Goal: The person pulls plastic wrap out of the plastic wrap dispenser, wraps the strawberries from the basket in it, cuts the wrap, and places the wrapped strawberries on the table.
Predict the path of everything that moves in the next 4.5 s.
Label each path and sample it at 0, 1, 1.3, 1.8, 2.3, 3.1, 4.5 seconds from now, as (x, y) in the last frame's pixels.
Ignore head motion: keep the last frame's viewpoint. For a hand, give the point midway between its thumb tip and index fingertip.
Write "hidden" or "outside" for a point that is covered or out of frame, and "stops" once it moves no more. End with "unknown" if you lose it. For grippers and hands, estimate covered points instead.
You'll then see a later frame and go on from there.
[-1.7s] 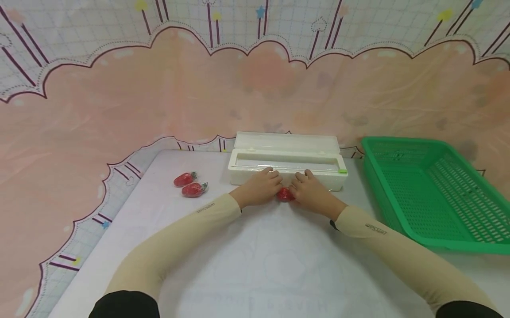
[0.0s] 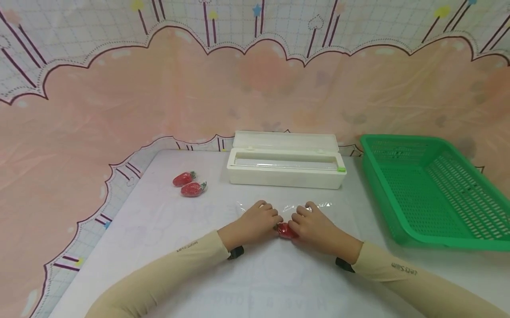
red strawberry: (286, 231) (287, 221) (287, 220) (288, 218) (288, 217) (287, 214) (285, 212)
left hand: (274, 228) (275, 218) (274, 217) (275, 218) (276, 219) (276, 215) (274, 215)
right hand: (287, 232) (287, 222) (288, 219) (286, 220) (286, 218) (286, 215) (283, 215)

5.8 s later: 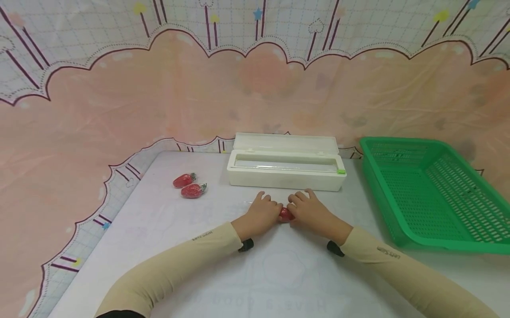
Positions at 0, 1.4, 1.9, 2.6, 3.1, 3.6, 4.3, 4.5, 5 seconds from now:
red strawberry: (286, 214) (284, 212) (280, 210) (282, 208) (287, 209) (290, 206) (287, 205) stops
left hand: (275, 214) (270, 214) (266, 213) (270, 215) (271, 210) (268, 212) (267, 215) (268, 214) (274, 204)
right hand: (286, 214) (289, 212) (296, 216) (285, 225) (289, 215) (293, 210) (290, 207) (287, 207) (284, 209)

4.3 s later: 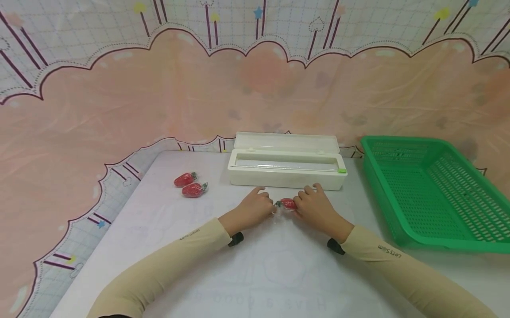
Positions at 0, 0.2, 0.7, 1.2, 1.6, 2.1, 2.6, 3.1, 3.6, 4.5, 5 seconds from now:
red strawberry: (288, 204) (285, 204) (285, 203) (285, 203) (283, 203) (284, 206) (283, 206) (281, 204) (275, 198) (244, 194) (222, 194)
clear plastic wrap sheet: (281, 210) (285, 212) (285, 209) (284, 208) (283, 207) (284, 207) (283, 206) (281, 204) (275, 198) (244, 194) (222, 194)
left hand: (268, 214) (269, 214) (274, 203) (275, 206) (273, 206) (272, 206) (271, 201) (269, 205) (262, 201) (231, 197) (208, 198)
right hand: (291, 206) (288, 206) (285, 208) (288, 207) (285, 204) (287, 202) (281, 207) (278, 205) (276, 200) (247, 194) (225, 194)

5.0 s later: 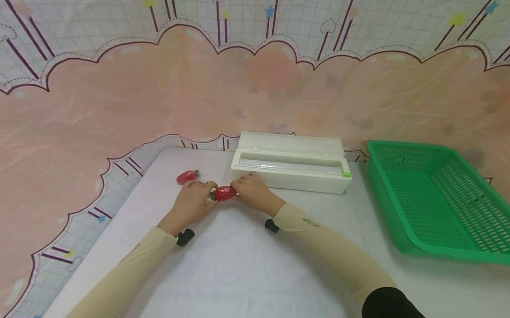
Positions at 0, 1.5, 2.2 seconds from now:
red strawberry: (224, 193) (194, 201) (193, 202)
clear plastic wrap sheet: (224, 193) (194, 201) (193, 202)
left hand: (211, 196) (183, 201) (181, 205)
right hand: (227, 194) (199, 198) (198, 199)

